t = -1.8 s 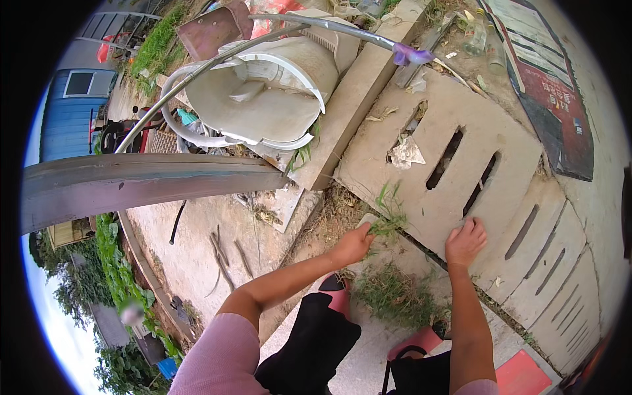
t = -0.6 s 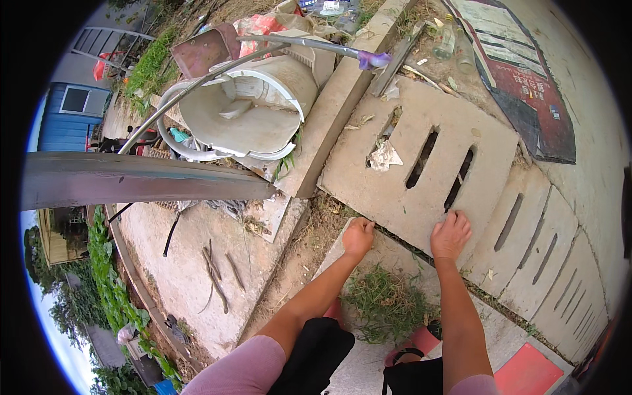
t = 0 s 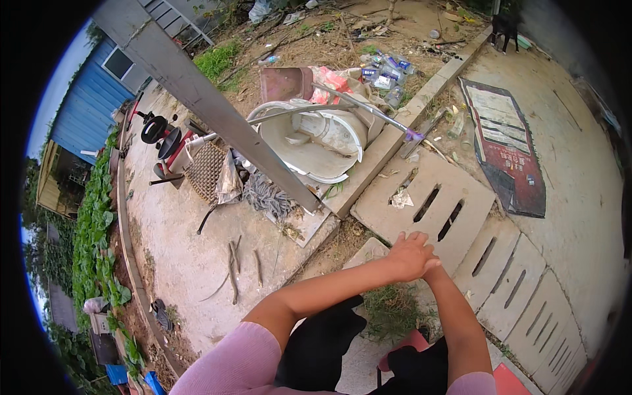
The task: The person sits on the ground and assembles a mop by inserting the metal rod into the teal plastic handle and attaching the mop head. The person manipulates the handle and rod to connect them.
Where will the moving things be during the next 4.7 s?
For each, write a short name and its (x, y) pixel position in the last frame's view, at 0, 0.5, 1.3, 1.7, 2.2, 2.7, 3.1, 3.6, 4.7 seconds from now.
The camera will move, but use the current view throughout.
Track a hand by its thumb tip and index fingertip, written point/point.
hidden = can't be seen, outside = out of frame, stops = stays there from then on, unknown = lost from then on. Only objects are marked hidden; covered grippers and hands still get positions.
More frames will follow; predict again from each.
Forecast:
small hoe with red handle: hidden hidden (427, 388) (427, 388) (426, 389) (426, 389) (425, 390) (494, 246) (428, 257)
left hand: (437, 261)/(429, 248) (438, 285)/(432, 274) (255, 297)/(257, 302) (256, 289)/(257, 295) (263, 320)/(264, 314) (264, 336)/(264, 329) (263, 308)/(265, 310) (326, 258)/(324, 260) (355, 201)/(355, 180)
right hand: (411, 263)/(412, 257) (377, 302)/(376, 282) outside (423, 371)/(427, 371) (422, 375)/(431, 376) (404, 369)/(403, 370) (428, 373)/(428, 374) (492, 270)/(499, 260) (501, 213)/(507, 211)

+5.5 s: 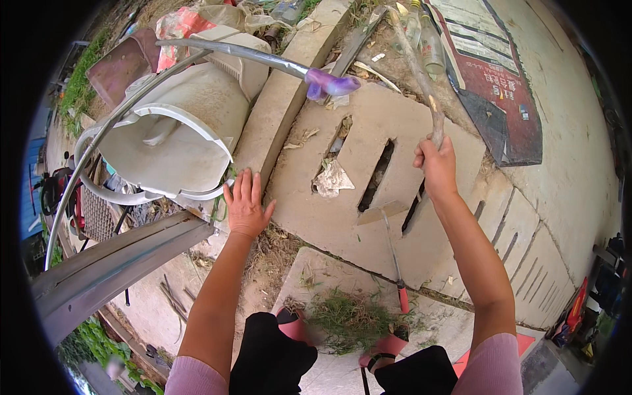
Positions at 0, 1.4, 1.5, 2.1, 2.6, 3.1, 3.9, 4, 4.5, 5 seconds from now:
small hoe with red handle: (395, 259) (395, 259) (395, 259) (395, 259) (395, 259) (405, 262) (363, 288) (351, 307) (359, 376) (355, 372)
pale wooden stick: (419, 74) (309, 242) (297, 268) (195, 300) (196, 344) (184, 330) (178, 313) stops
flat weathered wooden slat: (357, 42) (334, 242) (334, 247) (256, 285) (220, 315) (208, 305) (185, 288) stops
clear crumpled plastic cup: (339, 101) (308, 271) (350, 262) (328, 280) stops
left hand: (272, 203)/(256, 174) (298, 284)/(289, 264) (305, 303)/(298, 284) (250, 346)/(231, 327) (239, 348)/(229, 343) (228, 339)/(220, 337) (250, 346)/(249, 341) (254, 350)/(254, 346) (244, 359)/(243, 354) (235, 370)/(236, 365)
right hand: (422, 137)/(425, 136) (312, 298)/(326, 289) (308, 301)/(317, 291) (328, 350)/(337, 323) (385, 333)/(389, 329) (407, 299)/(420, 288) (364, 301)/(366, 304) (356, 316)/(358, 318) (364, 371)/(367, 371) (360, 370)/(363, 370)

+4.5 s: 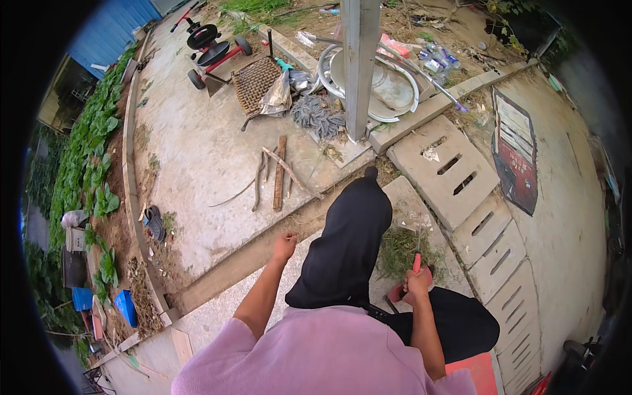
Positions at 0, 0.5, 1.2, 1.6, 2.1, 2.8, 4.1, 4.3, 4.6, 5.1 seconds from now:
mop with teal handle and gray strings: (315, 113) (315, 113) (315, 113) (315, 113) (315, 113) (303, 121) (305, 220) (310, 216) (317, 216) (350, 185)
small hoe with red handle: (419, 247) (413, 251) (401, 248) (411, 243) (419, 207) (418, 215) hidden hidden hidden hidden
left hand: (296, 237)/(294, 236) (293, 231)/(295, 230) (255, 234)/(261, 242) (294, 208)/(294, 210) (316, 142)/(311, 144) (275, 140)/(272, 143) (301, 238)/(297, 233) (308, 237)/(300, 228) (308, 246)/(298, 230) (327, 214)/(323, 194)
right hand: (408, 270)/(409, 272) (406, 266)/(407, 269) (397, 261)/(404, 262) (412, 263)/(418, 250) (428, 241)/(430, 237) (423, 241)/(425, 236) (407, 295)/(407, 291) (405, 300)/(407, 297) (411, 293)/(414, 289) (448, 167)/(447, 160)

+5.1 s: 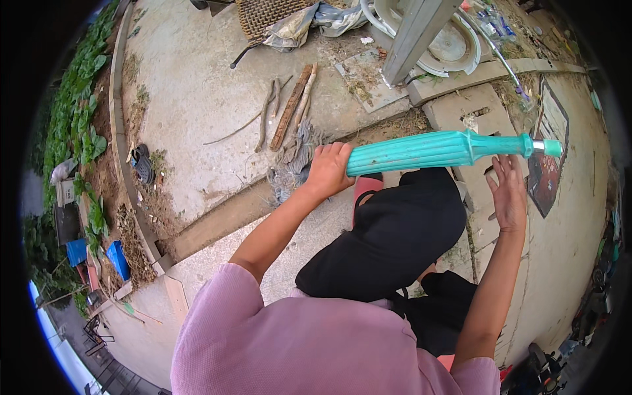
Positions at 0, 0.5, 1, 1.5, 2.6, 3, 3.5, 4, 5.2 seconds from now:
mop with teal handle and gray strings: (395, 155) (588, 234) (529, 307) (530, 273) (532, 312) (531, 354) (512, 286) (506, 287) (493, 268)
left hand: (351, 174)/(350, 150) (512, 185)/(518, 154) (456, 209)/(460, 192) (460, 216)/(463, 203) (502, 290)/(515, 275) (542, 350)/(538, 344) (443, 307)/(438, 304) (422, 298)/(438, 297) (409, 274)/(397, 275)

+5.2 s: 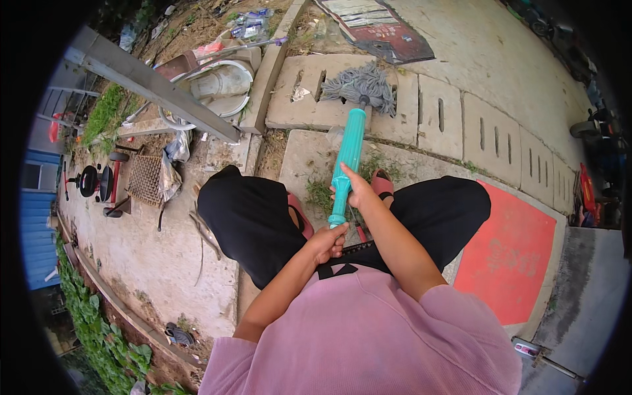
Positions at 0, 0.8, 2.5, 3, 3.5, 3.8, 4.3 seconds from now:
mop with teal handle and gray strings: (351, 146) (351, 147) (377, 120) (383, 126) (387, 121) (392, 121) (392, 102)
left hand: (347, 225)/(343, 235) (353, 219)/(347, 228) (339, 235)/(331, 225) (287, 197)/(310, 205) (322, 203)/(309, 202) (337, 218)/(322, 221) (309, 222)/(316, 253)
right hand: (343, 163)/(338, 172) (349, 164)/(338, 175) (391, 98)/(380, 104) (401, 92)/(393, 95) (401, 88)/(403, 97) (405, 83)/(409, 91) (406, 62)/(405, 70)

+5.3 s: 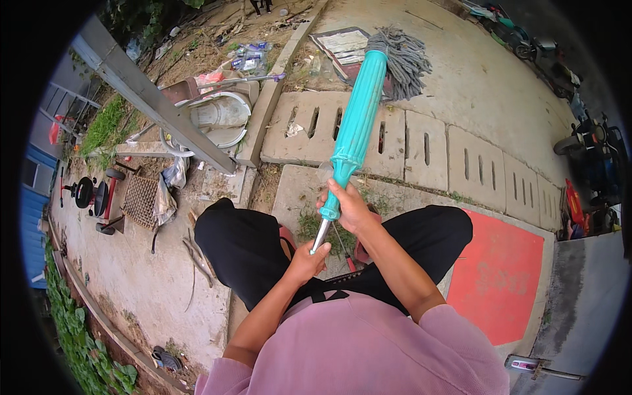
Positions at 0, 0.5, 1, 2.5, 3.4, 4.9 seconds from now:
mop with teal handle and gray strings: (361, 109) (340, 144) (343, 155) (347, 182) (361, 181) (347, 201)
left hand: (329, 245)/(325, 256) (341, 239)/(339, 253) (340, 228)/(351, 245) (283, 309)/(280, 310) (287, 277)/(301, 281) (292, 300)/(292, 296)
right hand: (333, 180)/(328, 185) (327, 183)/(328, 190) (338, 188)/(337, 199) (384, 111)/(367, 115) (405, 118)/(388, 118) (394, 127)/(379, 133)

